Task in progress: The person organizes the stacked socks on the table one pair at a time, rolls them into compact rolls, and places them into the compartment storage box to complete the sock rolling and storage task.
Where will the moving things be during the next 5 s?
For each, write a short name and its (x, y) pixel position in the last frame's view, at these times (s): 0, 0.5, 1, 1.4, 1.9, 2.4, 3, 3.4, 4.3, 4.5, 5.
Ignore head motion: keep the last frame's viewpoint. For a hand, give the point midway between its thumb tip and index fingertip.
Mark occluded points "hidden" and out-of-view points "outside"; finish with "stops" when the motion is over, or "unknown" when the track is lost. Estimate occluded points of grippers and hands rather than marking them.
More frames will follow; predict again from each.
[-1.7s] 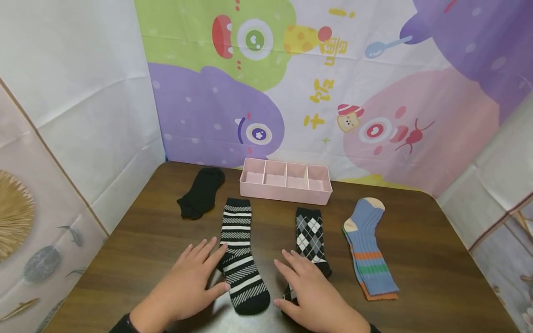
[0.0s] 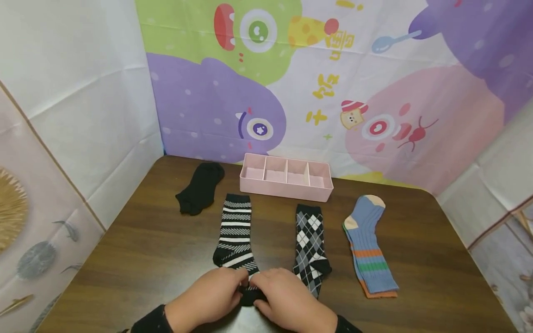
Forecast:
black-and-white striped pair of socks: (235, 248) (237, 247) (244, 247) (249, 247) (250, 248) (251, 247) (253, 248) (254, 248) (254, 250) stops

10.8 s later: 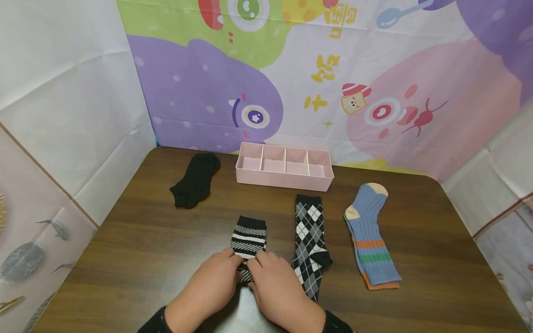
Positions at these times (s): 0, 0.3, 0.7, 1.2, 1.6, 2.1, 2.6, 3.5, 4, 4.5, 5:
left hand: (240, 264) (239, 262) (238, 260) (238, 256) (239, 253) (238, 245) (237, 242) (237, 244) (238, 249) stops
right hand: (249, 269) (249, 266) (249, 261) (250, 256) (248, 260) (248, 252) (249, 249) (247, 244) (251, 255) (249, 254) (247, 253)

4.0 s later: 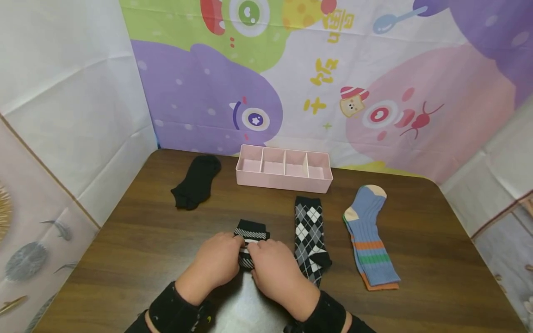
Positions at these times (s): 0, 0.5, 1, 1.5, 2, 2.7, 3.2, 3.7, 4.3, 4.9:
left hand: (238, 249) (242, 250) (241, 250) (241, 243) (244, 246) (242, 241) (243, 241) (242, 240) (244, 236) (249, 237)
right hand: (251, 256) (249, 255) (247, 253) (248, 250) (249, 244) (249, 243) (249, 242) (250, 242) (251, 243) (252, 236)

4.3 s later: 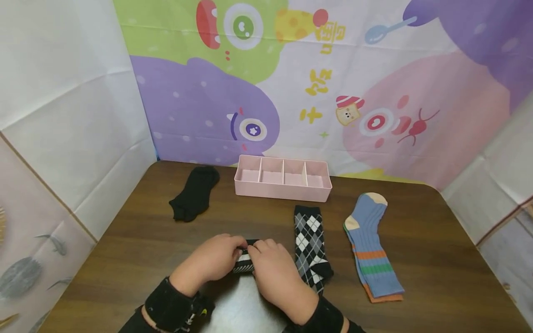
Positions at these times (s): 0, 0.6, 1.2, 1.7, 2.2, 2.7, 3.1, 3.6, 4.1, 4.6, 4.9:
black-and-white striped pair of socks: (244, 258) (248, 254) (247, 258) (249, 258) (249, 257) (252, 251) (255, 252) (260, 254) stops
left hand: (243, 246) (248, 247) (246, 243) (246, 244) (246, 250) (249, 257) (249, 259) (254, 261) (250, 251) (233, 185) (236, 169)

